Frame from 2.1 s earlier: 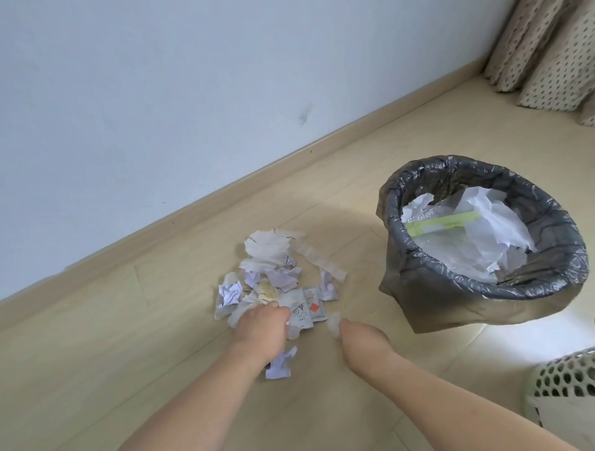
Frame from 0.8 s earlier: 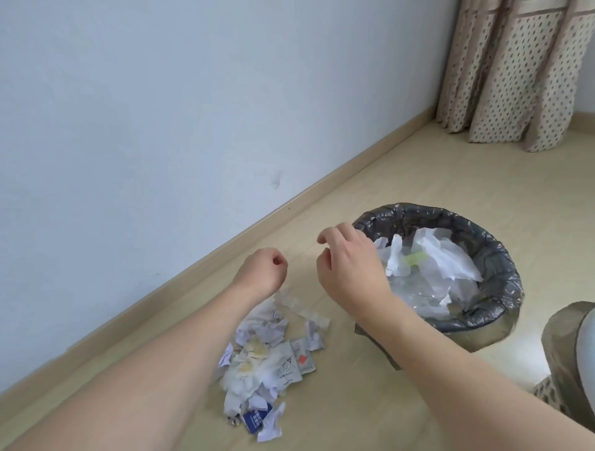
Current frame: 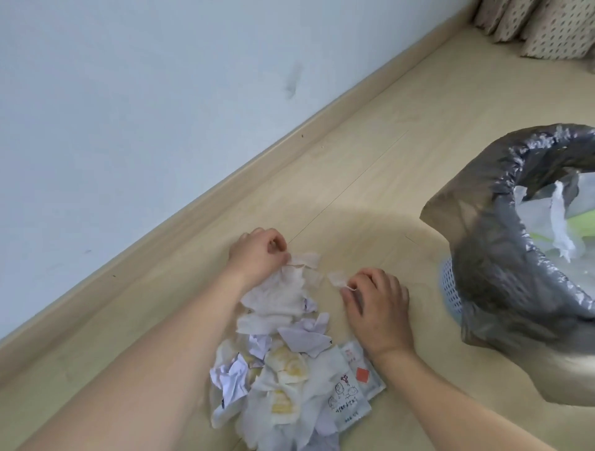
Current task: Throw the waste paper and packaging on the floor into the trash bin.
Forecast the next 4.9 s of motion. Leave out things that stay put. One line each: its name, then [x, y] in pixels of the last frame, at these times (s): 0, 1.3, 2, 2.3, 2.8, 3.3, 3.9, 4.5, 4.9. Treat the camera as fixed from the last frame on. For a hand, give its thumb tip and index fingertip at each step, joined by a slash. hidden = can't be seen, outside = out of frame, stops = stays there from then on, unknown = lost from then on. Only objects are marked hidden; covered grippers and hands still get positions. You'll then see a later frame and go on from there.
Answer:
long white tissue strip: [340, 281] [408, 187] [554, 229] outside stops
small white tissue scrap: [303, 259] [310, 220] hidden hidden hidden hidden hidden hidden hidden
lavender paper scrap: [364, 329] [364, 329] [364, 329] [364, 329] [363, 314] [356, 307] [358, 312] [381, 313] [397, 342]
large crumpled white tissue: [274, 296] [274, 296] [274, 296] [274, 296] [288, 291] [286, 291] [263, 312] [258, 303] [247, 314]
left hand: [288, 253]/[285, 252] [304, 214]/[299, 227] [460, 142]/[505, 146] [304, 291]/[298, 275] [287, 288]/[284, 281] [283, 276]/[280, 278] [257, 283]/[264, 287] [246, 351]/[265, 341] [248, 366]/[256, 365]
right hand: [345, 289]/[350, 292] [450, 179]/[438, 186] outside [403, 346]/[389, 327] [362, 316]/[366, 313] [362, 315]/[365, 297] [374, 328]/[368, 290] [420, 316]/[411, 309] [435, 347]/[429, 345]

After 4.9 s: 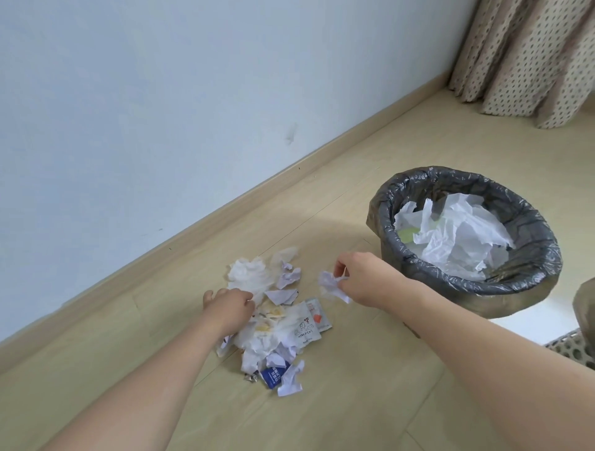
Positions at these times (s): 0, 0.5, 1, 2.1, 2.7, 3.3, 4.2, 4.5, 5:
lavender paper scrap: [333, 286] [335, 273] [368, 217] [474, 228] stops
large crumpled white tissue: [249, 276] [248, 277] [268, 234] [420, 229] stops
crumpled lavender-white paper: [289, 276] [289, 276] [289, 276] [289, 276] [299, 279] [285, 231] [489, 251] stops
tiny translucent tissue scrap: [327, 293] [327, 293] [327, 293] hidden [331, 280] hidden hidden hidden hidden
left hand: [245, 299]/[251, 304] [243, 292]/[250, 309] [255, 211]/[261, 226] [259, 253]/[266, 256] [296, 278]/[297, 272] [275, 235]/[279, 231] [287, 223]/[299, 222] [227, 267]/[237, 271] [281, 274]/[279, 262]
right hand: [341, 276]/[339, 276] [343, 263]/[339, 263] [369, 207]/[389, 222] [324, 264]/[320, 255] [332, 281]/[332, 287] [341, 280]/[343, 290] [379, 156]/[363, 152] [302, 260]/[301, 257] [288, 263]/[292, 259]

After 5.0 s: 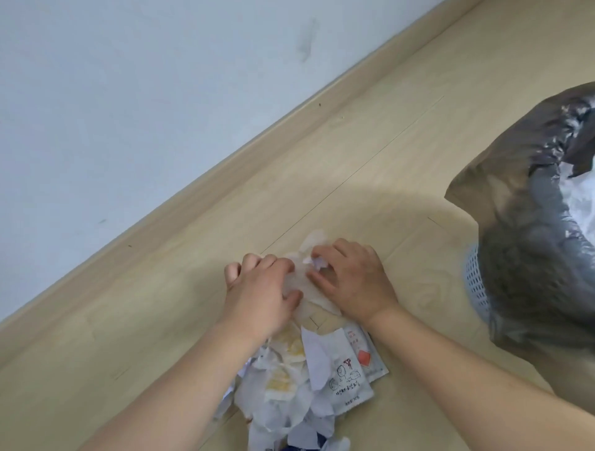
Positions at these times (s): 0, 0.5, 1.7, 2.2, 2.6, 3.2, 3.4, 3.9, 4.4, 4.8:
small thin tissue scrap: [314, 240] [314, 240] [314, 240] [314, 240] [309, 243] [301, 279] [272, 272] outside hidden hidden
translucent tissue piece: [307, 286] [307, 286] [307, 286] [307, 286] [329, 290] [328, 277] [336, 298] outside hidden hidden
left hand: [301, 284]/[296, 263] [284, 271]/[289, 282] outside [216, 284]/[247, 286] [307, 248]/[311, 229] [291, 266]/[299, 273] [261, 264]/[266, 274] outside [255, 260]/[278, 260] [201, 307]/[210, 315]
right hand: [310, 267]/[317, 257] [325, 259]/[326, 264] outside [340, 296]/[324, 273] [330, 289]/[333, 291] [337, 283]/[338, 285] [341, 289]/[344, 295] outside [542, 180]/[480, 159] [285, 300]/[287, 286]

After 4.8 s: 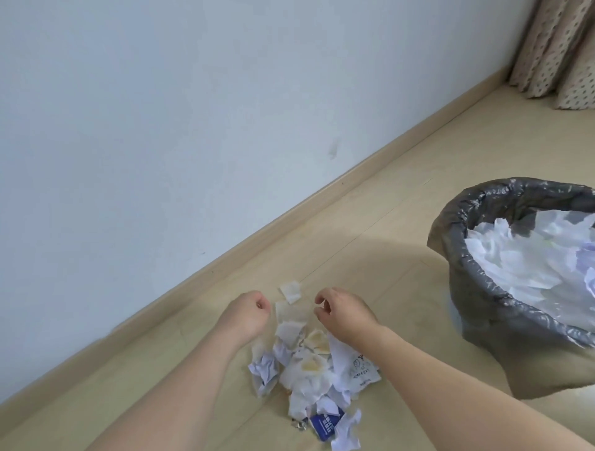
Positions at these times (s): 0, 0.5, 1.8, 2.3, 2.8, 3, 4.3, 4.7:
thin white tissue sheet: [290, 314] [290, 314] [339, 289] [358, 298] [358, 298] [358, 298] [587, 238] hidden
folded white tissue scrap: [290, 332] [290, 332] [290, 332] [290, 332] [315, 285] [310, 264] [561, 231] hidden
left hand: [264, 306]/[269, 312] [286, 285]/[283, 285] [276, 281]/[277, 281] [284, 276]/[281, 272] [308, 283]/[311, 282] [306, 262]/[306, 269] [520, 235]/[557, 237] [348, 229]/[365, 224]
right hand: [316, 305]/[317, 299] [305, 304]/[307, 306] [356, 275]/[359, 282] [377, 295]/[382, 297] [381, 294]/[384, 295] [377, 295]/[380, 298] outside [430, 185]/[412, 185]

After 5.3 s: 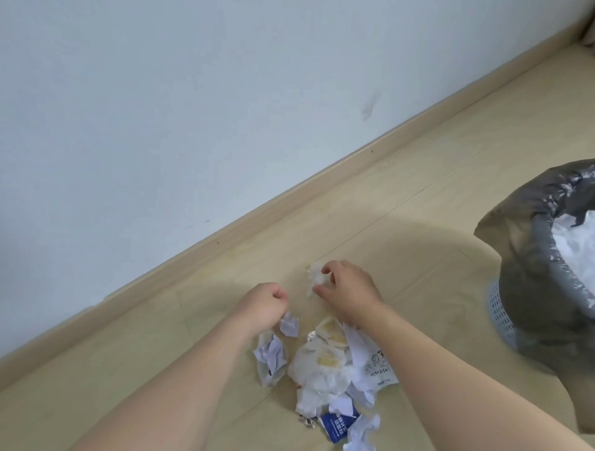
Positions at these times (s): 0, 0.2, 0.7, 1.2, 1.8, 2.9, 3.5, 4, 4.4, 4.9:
small square tissue piece: [317, 276] [317, 276] [327, 278] [328, 290] [328, 287] hidden hidden hidden hidden hidden
white printed sachet: [378, 366] [378, 366] [378, 366] [378, 366] [378, 366] [378, 366] [378, 366] [375, 351] [373, 356] [366, 337]
flat lavender paper piece: [357, 345] [357, 345] [357, 345] [357, 345] [357, 345] [357, 345] [357, 345] [361, 346] [354, 336] [329, 292]
left hand: [283, 298]/[291, 301] [270, 289]/[280, 288] [293, 274]/[281, 283] [322, 283]/[318, 290] [318, 277]/[313, 278] outside [313, 350]/[327, 345] [353, 347]/[349, 341] [343, 325]/[346, 330] [322, 281]/[321, 290]
right hand: [316, 283]/[324, 269] [314, 279]/[319, 275] [332, 278]/[328, 279] [338, 294]/[334, 295] [346, 278]/[343, 279] outside [424, 386]/[423, 397] [376, 372]/[388, 370] [384, 365]/[384, 376] [385, 331]/[389, 352]

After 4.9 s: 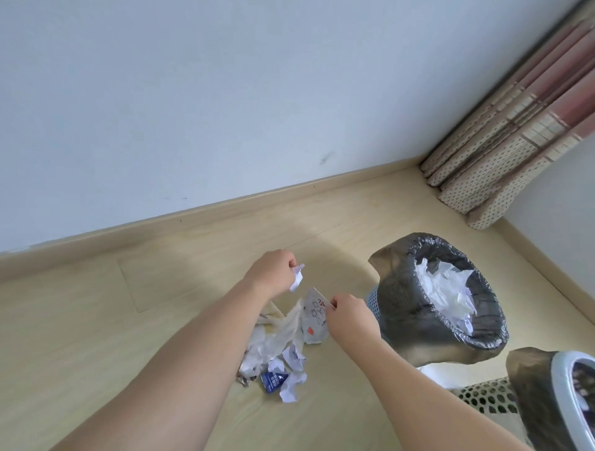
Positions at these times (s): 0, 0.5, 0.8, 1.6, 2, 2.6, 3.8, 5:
white printed sachet: [316, 311] [389, 283] [449, 267] [443, 289] [447, 294] [453, 300] [453, 300] hidden
flat lavender paper piece: [297, 276] [338, 240] [398, 224] [432, 268] [433, 278] [434, 294] [434, 294] hidden
gray sachet with red diamond: [311, 332] [311, 332] [311, 332] [311, 332] [311, 332] [311, 332] [308, 312] hidden
small crumpled lavender paper: [241, 303] [241, 303] [241, 303] [241, 303] [241, 303] [241, 303] [253, 278] hidden
left hand: [295, 268]/[290, 275] [332, 226]/[330, 235] [392, 213]/[383, 218] [422, 293]/[417, 294] [449, 275]/[442, 276] [264, 277]/[269, 275] [257, 276]/[258, 279] [421, 242]/[417, 232]
right hand: [335, 305]/[337, 317] [408, 267]/[412, 282] [482, 255]/[473, 262] [471, 306]/[464, 296] [488, 286]/[482, 277] [354, 297]/[340, 280] [313, 304]/[313, 304] [501, 277]/[491, 260]

